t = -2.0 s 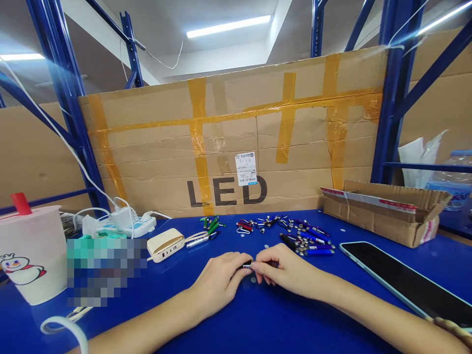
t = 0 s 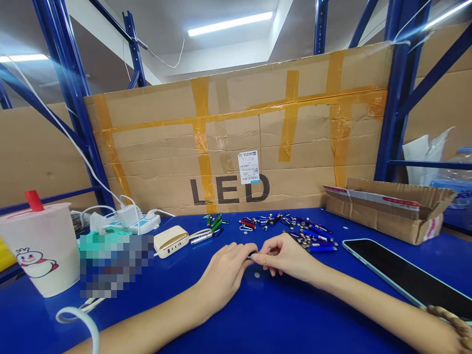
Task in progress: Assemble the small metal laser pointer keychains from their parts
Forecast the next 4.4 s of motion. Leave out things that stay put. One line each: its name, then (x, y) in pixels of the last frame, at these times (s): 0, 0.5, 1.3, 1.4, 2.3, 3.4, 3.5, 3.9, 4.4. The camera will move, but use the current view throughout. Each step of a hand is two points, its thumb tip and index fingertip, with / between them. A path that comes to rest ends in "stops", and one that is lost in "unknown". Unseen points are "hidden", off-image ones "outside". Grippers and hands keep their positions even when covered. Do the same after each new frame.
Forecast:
black laser pointer barrel: (250, 256) (243, 250) (239, 252) (240, 251) (250, 265) (233, 239) (232, 241) (234, 245) (238, 250)
black carabiner clip with end cap: hidden hidden hidden hidden hidden (270, 216) (268, 216) (252, 244) (255, 254)
left hand: (249, 257)/(257, 254) (248, 249)/(251, 249) (248, 245)/(241, 260) (249, 246)/(242, 260) (261, 266)/(256, 270) (241, 236)/(239, 253) (243, 237)/(240, 249) (250, 244)/(241, 251) (248, 249)/(242, 257)
right hand: (249, 261)/(259, 267) (255, 248)/(254, 238) (280, 227)/(284, 217) (289, 217)/(288, 209) (261, 242)/(257, 225) (277, 218)/(270, 216) (275, 215)/(268, 213) (252, 240)/(247, 238) (250, 239)/(250, 265)

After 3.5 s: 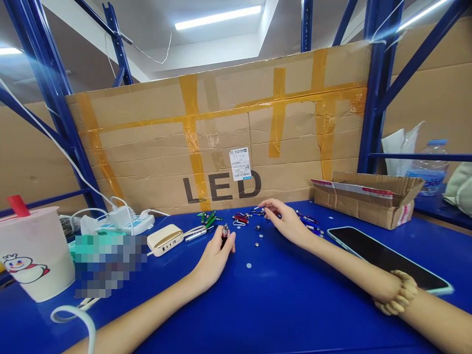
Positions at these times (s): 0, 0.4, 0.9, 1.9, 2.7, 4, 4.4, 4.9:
black laser pointer barrel: (224, 236) (227, 240) (231, 244) (227, 240) (228, 239) (224, 239) (226, 241) (228, 241)
black carabiner clip with end cap: (259, 210) (244, 237) (246, 246) (247, 251) (246, 232) (247, 250) stops
left hand: (235, 232)/(232, 243) (242, 238)/(233, 244) (240, 242)/(234, 250) (237, 237)/(229, 244) stops
right hand: (265, 209)/(259, 208) (243, 233)/(239, 232) (241, 233)/(242, 257) (242, 252)/(244, 256) (238, 237)/(234, 229) (242, 252)/(242, 254) (241, 252)/(247, 260) (243, 247)/(253, 262)

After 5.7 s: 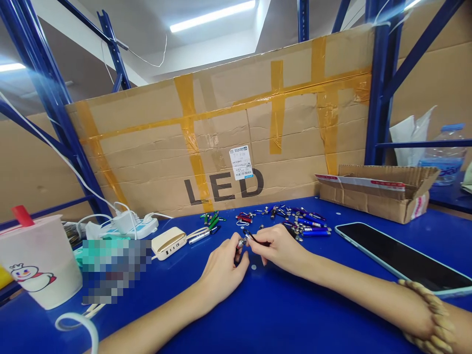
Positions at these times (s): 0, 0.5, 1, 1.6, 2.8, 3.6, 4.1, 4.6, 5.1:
black laser pointer barrel: (239, 251) (227, 244) (228, 245) (231, 247) (231, 244) (232, 246) (230, 244) (230, 244) (225, 241)
black carabiner clip with end cap: (254, 241) (255, 252) (252, 255) (253, 254) (240, 236) (235, 233) (237, 235) (238, 237) (233, 233)
left hand: (243, 254)/(239, 255) (241, 237)/(230, 248) (240, 238)/(231, 250) (240, 241)/(233, 254) (235, 244)/(234, 248) (240, 254)/(237, 247) (238, 254)/(236, 245) (239, 254)/(237, 244) (238, 246)/(235, 241)
right hand: (249, 242)/(262, 261) (243, 256)/(250, 265) (245, 256)/(248, 259) (244, 254)/(256, 266) (250, 237)/(248, 241) (244, 256)/(225, 239) (249, 263)/(236, 261) (250, 275)/(234, 261) (249, 274)/(227, 259)

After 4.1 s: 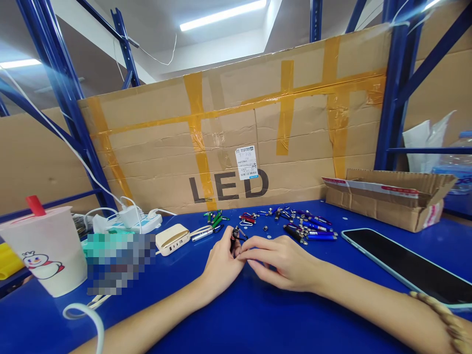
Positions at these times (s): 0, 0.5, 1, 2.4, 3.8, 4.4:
black laser pointer barrel: (234, 243) (234, 243) (229, 240) hidden (210, 236) (210, 236)
left hand: (241, 254)/(240, 244) (242, 253)/(241, 244) (241, 246)/(239, 241) (226, 229)/(232, 230) (237, 239)/(237, 235) (240, 240)/(238, 236)
right hand: (253, 263)/(240, 261) (255, 275)/(239, 260) (253, 274)/(232, 257) (272, 221)/(261, 219) (261, 222)/(290, 240) (257, 225)/(284, 245)

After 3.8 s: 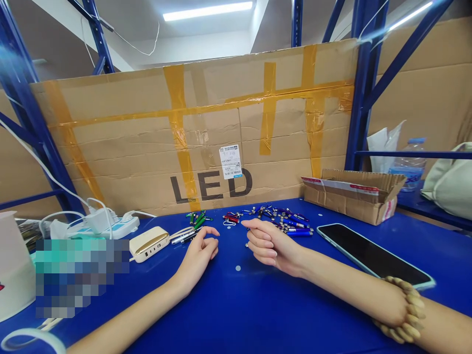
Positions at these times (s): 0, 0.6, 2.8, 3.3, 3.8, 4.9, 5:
red laser pointer barrel: (232, 218) (232, 218) (232, 218) (232, 218) hidden (228, 248) (227, 250)
right hand: (242, 222)/(269, 239) (237, 225)/(263, 244) (264, 205)/(260, 205) (267, 205)/(262, 203) (263, 214)/(256, 207) (244, 247)/(243, 246) (244, 250)/(243, 250)

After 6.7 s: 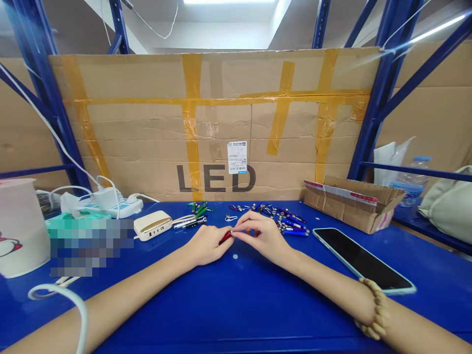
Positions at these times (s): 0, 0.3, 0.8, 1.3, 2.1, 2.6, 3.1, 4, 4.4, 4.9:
black laser pointer with silver tip: (280, 227) (280, 227) (280, 227) (275, 226) (270, 225) (266, 223) (261, 233) stops
left hand: (233, 237)/(232, 238) (232, 237)/(232, 238) (233, 236)/(229, 243) (233, 228)/(222, 240) (232, 230)/(220, 241) stops
right hand: (234, 233)/(233, 234) (233, 235)/(231, 236) (232, 246)/(228, 238) (265, 221)/(269, 210) (274, 228)/(270, 223) (266, 224)/(260, 218) (272, 223)/(271, 223) (266, 226)/(260, 221) (266, 227)/(260, 217) (248, 220)/(245, 213)

